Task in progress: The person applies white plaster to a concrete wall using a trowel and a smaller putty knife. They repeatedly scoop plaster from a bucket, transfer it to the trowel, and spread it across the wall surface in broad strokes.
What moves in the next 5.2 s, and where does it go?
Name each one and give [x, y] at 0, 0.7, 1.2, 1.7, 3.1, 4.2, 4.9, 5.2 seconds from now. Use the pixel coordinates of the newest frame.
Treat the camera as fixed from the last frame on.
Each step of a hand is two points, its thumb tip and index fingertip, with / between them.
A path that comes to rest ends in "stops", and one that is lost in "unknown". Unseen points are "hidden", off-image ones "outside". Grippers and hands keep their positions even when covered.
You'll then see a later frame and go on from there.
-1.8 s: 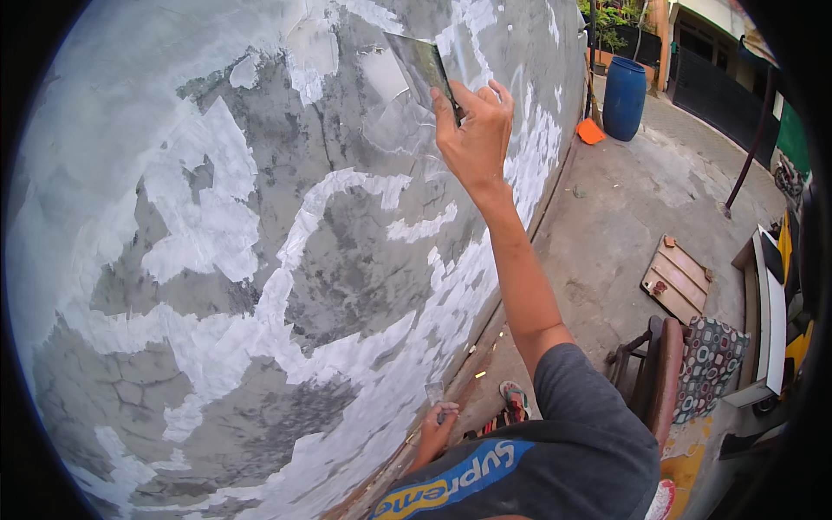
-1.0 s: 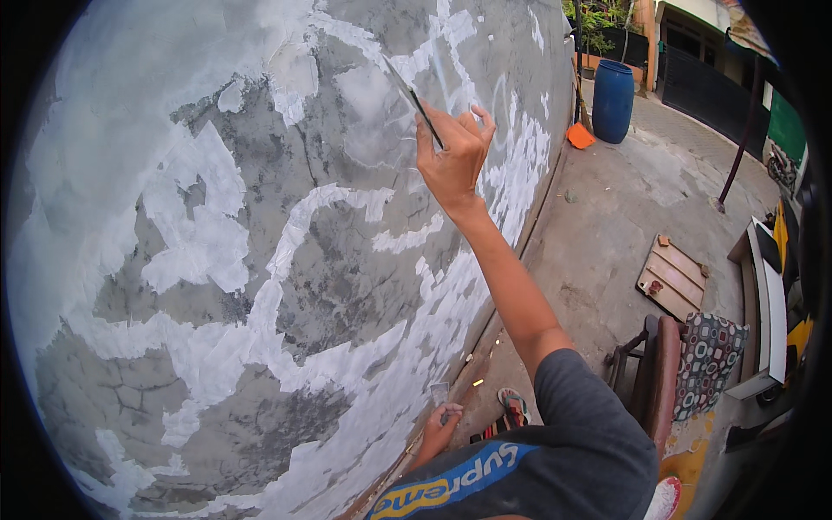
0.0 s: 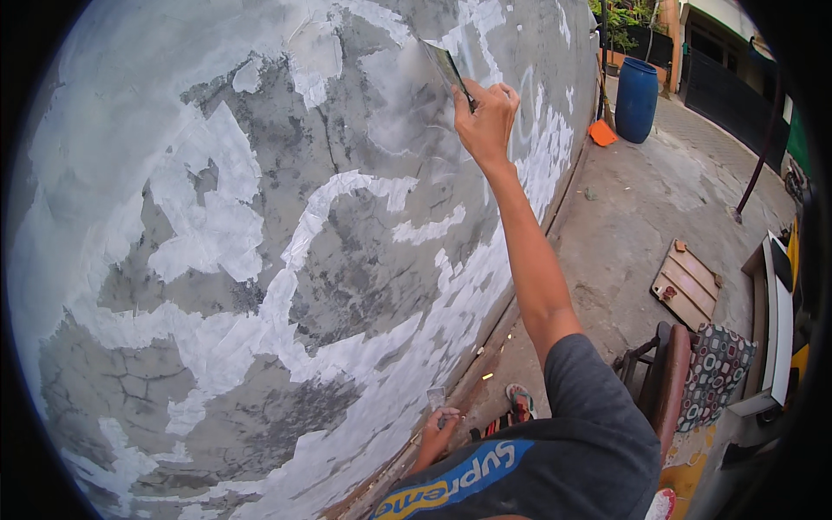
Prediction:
wide rectangular metal trowel with green edge: [447, 71] [435, 63] [359, 95] [416, 55] [359, 64] [364, 56] [405, 49] [361, 60]
right hand: [454, 91]/[454, 82] [439, 82]/[439, 71] [369, 132]/[355, 111] [428, 76]/[428, 62] [372, 111]/[358, 78] [382, 86]/[373, 64] [408, 68]/[407, 46] [376, 82]/[375, 62]

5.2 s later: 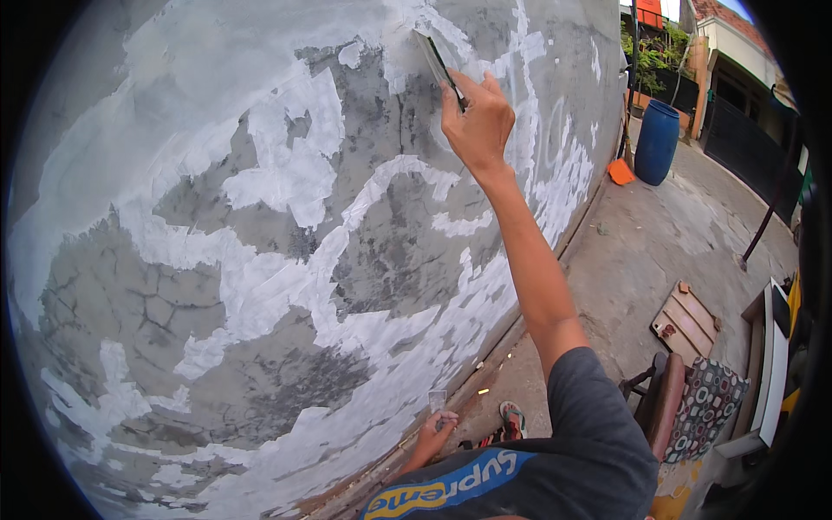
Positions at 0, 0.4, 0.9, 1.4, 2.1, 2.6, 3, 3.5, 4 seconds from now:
wide rectangular metal trowel with green edge: [438, 65] [462, 46] [481, 39] [444, 300] [482, 359] [489, 380] [522, 379] stops
small putty knife with yellow handle: [438, 407] [437, 407] [441, 406] [433, 389] [505, 398] [575, 350] [578, 364] [579, 362] [569, 360]
left hand: [454, 420]/[455, 417] [453, 419]/[454, 415] [456, 418]/[457, 414] [454, 400]/[449, 386] [475, 378]/[482, 372] [507, 385]/[485, 379] [539, 387]/[522, 382] [544, 390]/[532, 383] [546, 390]/[537, 385]
right hand: [448, 85]/[449, 69] [466, 62]/[470, 51] [473, 57]/[476, 43] [456, 312]/[455, 305] [500, 394]/[496, 379] [590, 362]/[580, 353] [598, 372]/[586, 363] [596, 371]/[585, 362] [586, 370]/[575, 358]

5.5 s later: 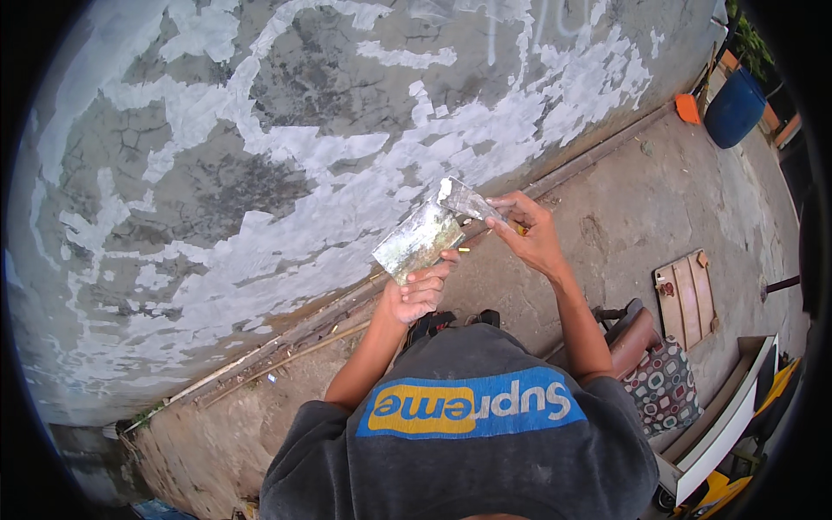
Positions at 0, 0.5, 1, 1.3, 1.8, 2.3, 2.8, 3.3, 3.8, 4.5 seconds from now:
wide rectangular metal trowel with green edge: [417, 242] [417, 258] [412, 274] [411, 271] [403, 258] [398, 260] [397, 261] [409, 261] [399, 257] [427, 269]
small putty knife with yellow handle: [478, 208] [470, 223] [435, 254] [416, 248] [458, 238] [444, 247] [474, 255] [471, 234] [455, 261] [394, 256]
left hand: [435, 258]/[440, 253] [423, 261]/[434, 267] [422, 271]/[429, 276] [412, 264]/[418, 271] [385, 251]/[386, 243] [384, 250]/[393, 242] [388, 258]/[396, 254] [398, 253]/[407, 251] [391, 248]/[402, 247] [409, 259]/[428, 256]
right hand: [491, 220]/[489, 203] [487, 232]/[486, 216] [455, 261]/[447, 241] [440, 253]/[433, 233] [478, 253]/[468, 237] [487, 259]/[456, 248] [513, 264]/[487, 254] [495, 248]/[482, 234] [491, 268]/[471, 258] [425, 276]/[422, 262]

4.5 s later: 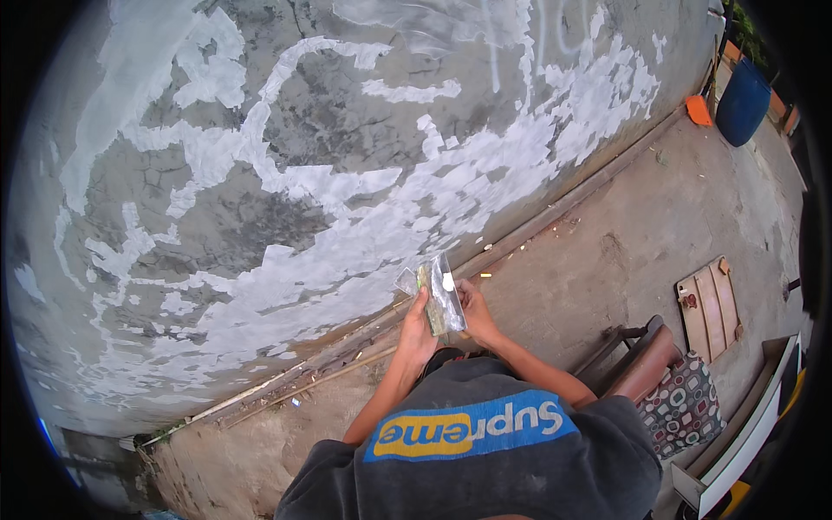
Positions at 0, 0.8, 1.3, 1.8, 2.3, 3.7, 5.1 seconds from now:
wide rectangular metal trowel with green edge: [441, 295] [409, 238] [384, 236] [436, 163] [369, 75] [368, 81] [308, 86]
small putty knife with yellow handle: [410, 283] [385, 267] [353, 265] [374, 298] [372, 289] [369, 286] [373, 282]
left hand: [422, 286]/[442, 283] [387, 250]/[395, 244] [365, 255]/[373, 256] [377, 302]/[388, 292] [377, 296]/[384, 288] [374, 290]/[382, 285] [379, 289]/[387, 284]
right hand: [440, 302]/[437, 288] [419, 267]/[414, 261] [389, 252]/[388, 246] [429, 178]/[429, 179] [367, 91]/[370, 80] [371, 106]/[370, 81] [315, 113]/[315, 91]

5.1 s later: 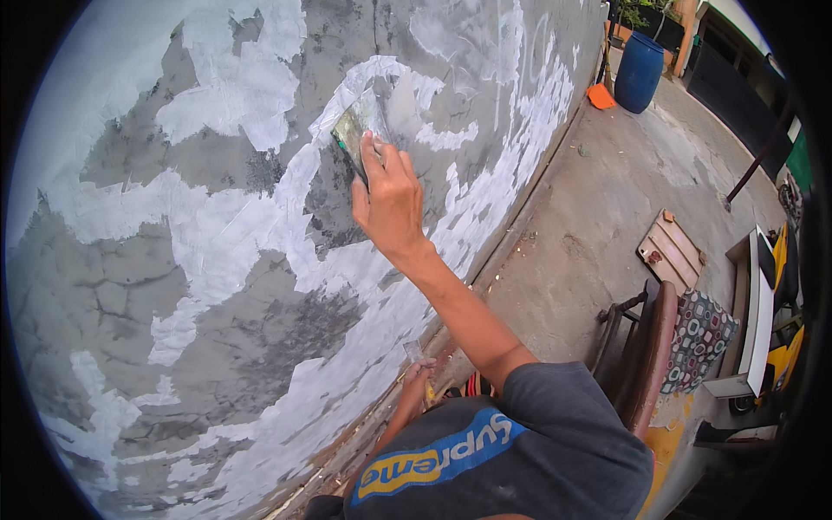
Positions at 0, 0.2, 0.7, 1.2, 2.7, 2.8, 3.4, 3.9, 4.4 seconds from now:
wide rectangular metal trowel with green edge: [358, 134] [437, 117] [389, 124] [355, 170] [381, 128] [398, 127] [430, 130] [328, 195] [347, 188]
right hand: [368, 172]/[372, 140] [434, 149]/[436, 150] [407, 147]/[406, 131] [375, 195]/[373, 165] [404, 149]/[398, 126] [400, 163]/[389, 134] [431, 169]/[428, 158] [359, 223]/[350, 187] [384, 215]/[363, 180]

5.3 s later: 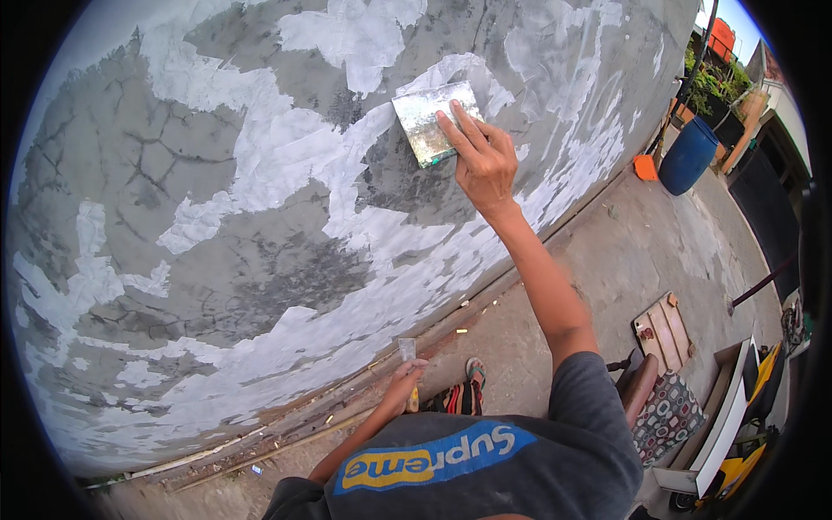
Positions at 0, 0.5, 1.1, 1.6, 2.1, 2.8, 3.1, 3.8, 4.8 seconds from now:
wide rectangular metal trowel with green edge: [437, 122] [445, 110] [419, 145] [439, 119] [433, 126] [400, 116] [390, 198] [390, 151] [434, 152]
small putty knife with yellow handle: [410, 361] [416, 360] [414, 362] [416, 348] [461, 324] [458, 330] [422, 345] [381, 360] [379, 372]
left hand: [419, 370]/[425, 365] [426, 369]/[433, 365] [425, 370]/[430, 365] [431, 351]/[435, 345] [474, 323]/[476, 318] [468, 329]/[469, 322] [434, 346]/[436, 338] [390, 358]/[395, 353] [387, 373]/[394, 368]
right hand: [466, 143]/[437, 118] [451, 160]/[451, 117] [430, 188]/[422, 149] [472, 129]/[432, 125] [463, 137]/[425, 132] [412, 151]/[399, 118] [405, 214]/[391, 189] [406, 178]/[397, 143] [425, 169]/[423, 132]

